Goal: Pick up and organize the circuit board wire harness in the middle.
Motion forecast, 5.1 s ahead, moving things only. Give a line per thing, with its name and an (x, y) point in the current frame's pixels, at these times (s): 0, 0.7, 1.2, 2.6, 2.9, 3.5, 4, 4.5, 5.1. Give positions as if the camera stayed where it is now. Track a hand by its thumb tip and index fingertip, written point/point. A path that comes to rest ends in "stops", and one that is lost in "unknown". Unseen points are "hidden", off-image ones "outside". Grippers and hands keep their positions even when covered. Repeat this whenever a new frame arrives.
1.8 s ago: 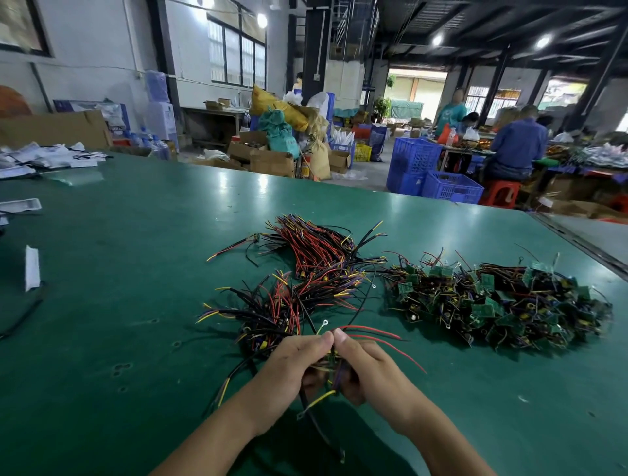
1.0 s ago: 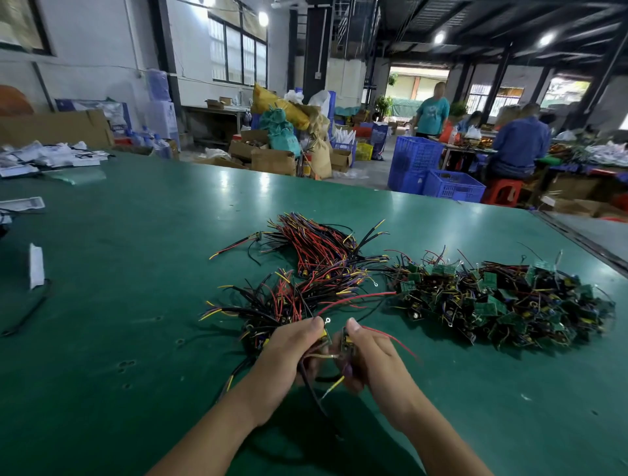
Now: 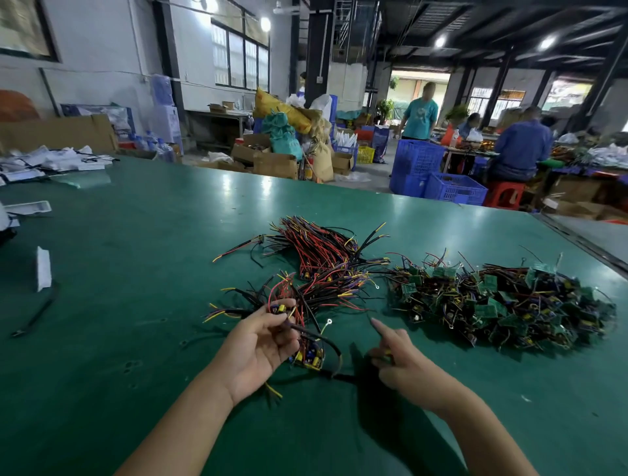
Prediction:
small wired circuit board pair: (387, 357) (407, 358) (421, 378) (360, 350) (357, 353) (355, 355) (363, 361) (365, 351) (373, 352)
left hand: (287, 319)/(299, 303) (274, 310)/(285, 298) (281, 315)/(276, 310) (358, 366)/(350, 334) (358, 361)/(350, 359) (356, 378)/(350, 356) (368, 381)/(369, 352) (337, 345)/(342, 329) (337, 337)/(335, 328)
right hand: (380, 371)/(368, 321) (399, 382)/(385, 348) (407, 399)/(395, 346) (341, 338)/(335, 341) (343, 337)/(334, 345) (336, 342)/(338, 365) (353, 330)/(358, 372) (356, 344)/(350, 320) (352, 353)/(346, 332)

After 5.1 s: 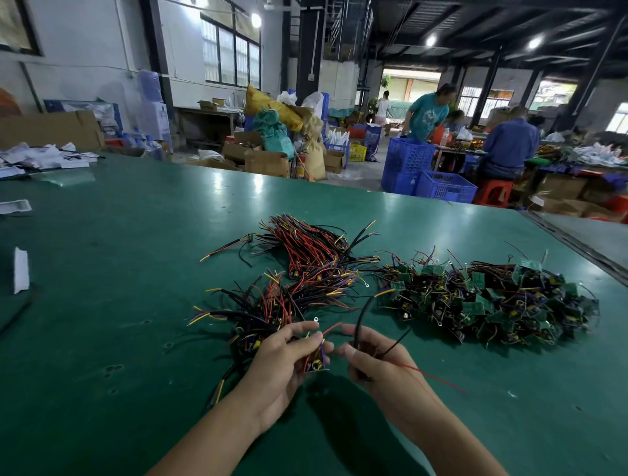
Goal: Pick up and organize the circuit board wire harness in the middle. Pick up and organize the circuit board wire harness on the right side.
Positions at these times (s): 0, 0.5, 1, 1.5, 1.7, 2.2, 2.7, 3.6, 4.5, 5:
small wired circuit board pair: (361, 351) (365, 361) (352, 365) (346, 401) (346, 413) (319, 393) (332, 392) (381, 353) (450, 269) hidden
left hand: (324, 338)/(323, 328) (323, 339)/(316, 303) (344, 365)/(340, 336) (363, 373)/(368, 355) (375, 399)/(376, 393) (332, 317)/(312, 367) (312, 318)/(305, 352) (304, 315)/(313, 304) (336, 364)/(342, 358) (328, 356)/(334, 361)
right hand: (340, 353)/(333, 332) (346, 347)/(342, 336) (341, 338)/(339, 357) (306, 408)/(303, 389) (304, 441)/(301, 441) (304, 418)/(305, 404) (323, 397)/(304, 391) (362, 357)/(342, 330) (445, 261)/(470, 284) (331, 324)/(326, 318)

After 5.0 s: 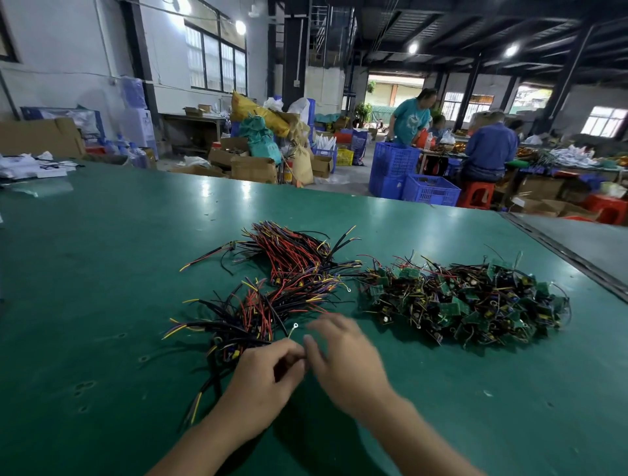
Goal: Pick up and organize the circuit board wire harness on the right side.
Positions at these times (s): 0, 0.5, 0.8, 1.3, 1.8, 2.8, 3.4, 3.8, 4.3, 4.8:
strip of wired circuit boards: (245, 348) (256, 358) (263, 361) (287, 359) (303, 334) (283, 341) (273, 340) (275, 360) (278, 363) (256, 348)
small wired circuit board pair: hidden hidden hidden hidden hidden hidden (334, 340) (359, 333) (342, 336) (308, 353)
left hand: (305, 364)/(310, 368) (236, 341)/(229, 326) (241, 348)/(230, 332) (240, 354)/(251, 345) (261, 350)/(267, 344) (284, 347)/(287, 340) (274, 342)/(283, 336) (281, 351)/(281, 358) (300, 363)/(256, 391) (314, 362)/(302, 370)
right hand: (308, 331)/(304, 324) (291, 374)/(286, 357) (283, 382)/(292, 341) (302, 366)/(321, 339) (331, 346)/(344, 318) (327, 348)/(326, 352) (332, 340)/(323, 344) (357, 322)/(347, 322) (339, 336)/(338, 338) (307, 354)/(298, 353)

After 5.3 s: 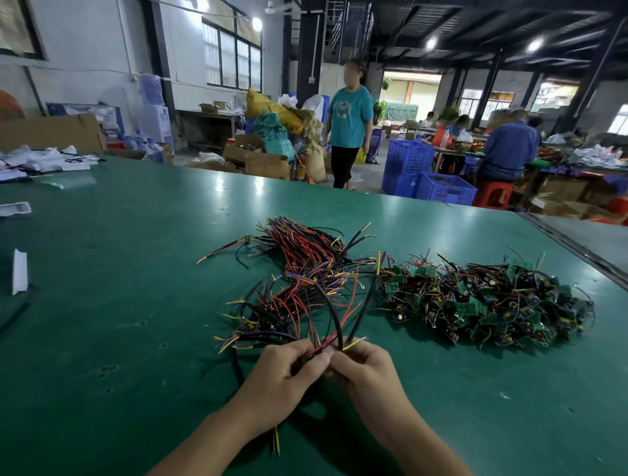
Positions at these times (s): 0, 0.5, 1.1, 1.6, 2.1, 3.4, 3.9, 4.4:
small wired circuit board pair: (327, 351) (328, 352) (325, 358) (317, 352) (317, 340) (320, 343) (328, 357) (327, 361)
left hand: (329, 355)/(330, 372) (328, 344)/(312, 389) (325, 347)/(303, 384) (317, 336)/(305, 375) (311, 332)/(303, 368) (312, 325)/(301, 371) unknown
right hand: (321, 356)/(316, 355) (320, 343)/(336, 389) (324, 345)/(328, 383) (319, 334)/(322, 390) (325, 340)/(328, 338) (335, 332)/(339, 358) (327, 335)/(337, 381) (326, 331)/(333, 378)

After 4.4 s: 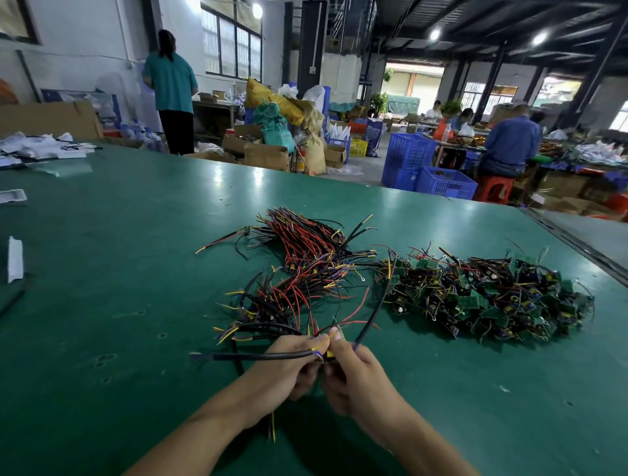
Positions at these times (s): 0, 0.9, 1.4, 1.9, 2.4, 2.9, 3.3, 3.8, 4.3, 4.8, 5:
small wired circuit board pair: (328, 353) (318, 350) (328, 351) (332, 356) (331, 354) (315, 351) (369, 342) (313, 355) (311, 365) (302, 379) (298, 381)
left hand: (326, 333)/(322, 375) (314, 316)/(303, 356) unknown
right hand: (328, 323)/(334, 370) (309, 367)/(305, 332) (305, 367)/(305, 340) (306, 359)/(309, 361) (310, 354)/(301, 363) (322, 325)/(316, 375) (364, 313)/(345, 327) (300, 374)/(301, 354) (308, 386)/(300, 391) (280, 404)/(280, 407) (278, 408)/(276, 416)

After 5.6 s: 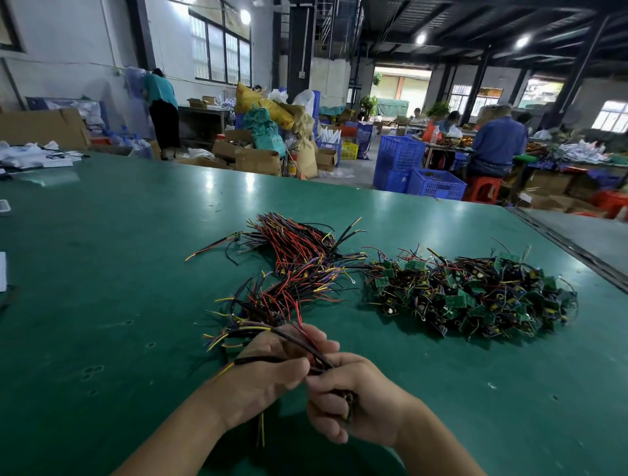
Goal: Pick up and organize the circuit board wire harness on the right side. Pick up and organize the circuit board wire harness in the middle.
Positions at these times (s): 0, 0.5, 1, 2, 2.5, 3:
strip of wired circuit boards: (293, 359) (293, 359) (293, 359) (297, 358) (296, 356) (304, 347)
small wired circuit board pair: (329, 378) (308, 351) (407, 249) (431, 266) stops
left hand: (316, 367)/(328, 341) (285, 329)/(278, 322) (294, 328)/(296, 307) (284, 325)/(285, 318) (273, 334)/(279, 332) (257, 346)/(276, 335)
right hand: (299, 386)/(293, 379) (309, 362)/(305, 339) (405, 243)/(396, 232) (402, 266)/(425, 254) (320, 323)/(324, 325) (311, 365)/(317, 345)

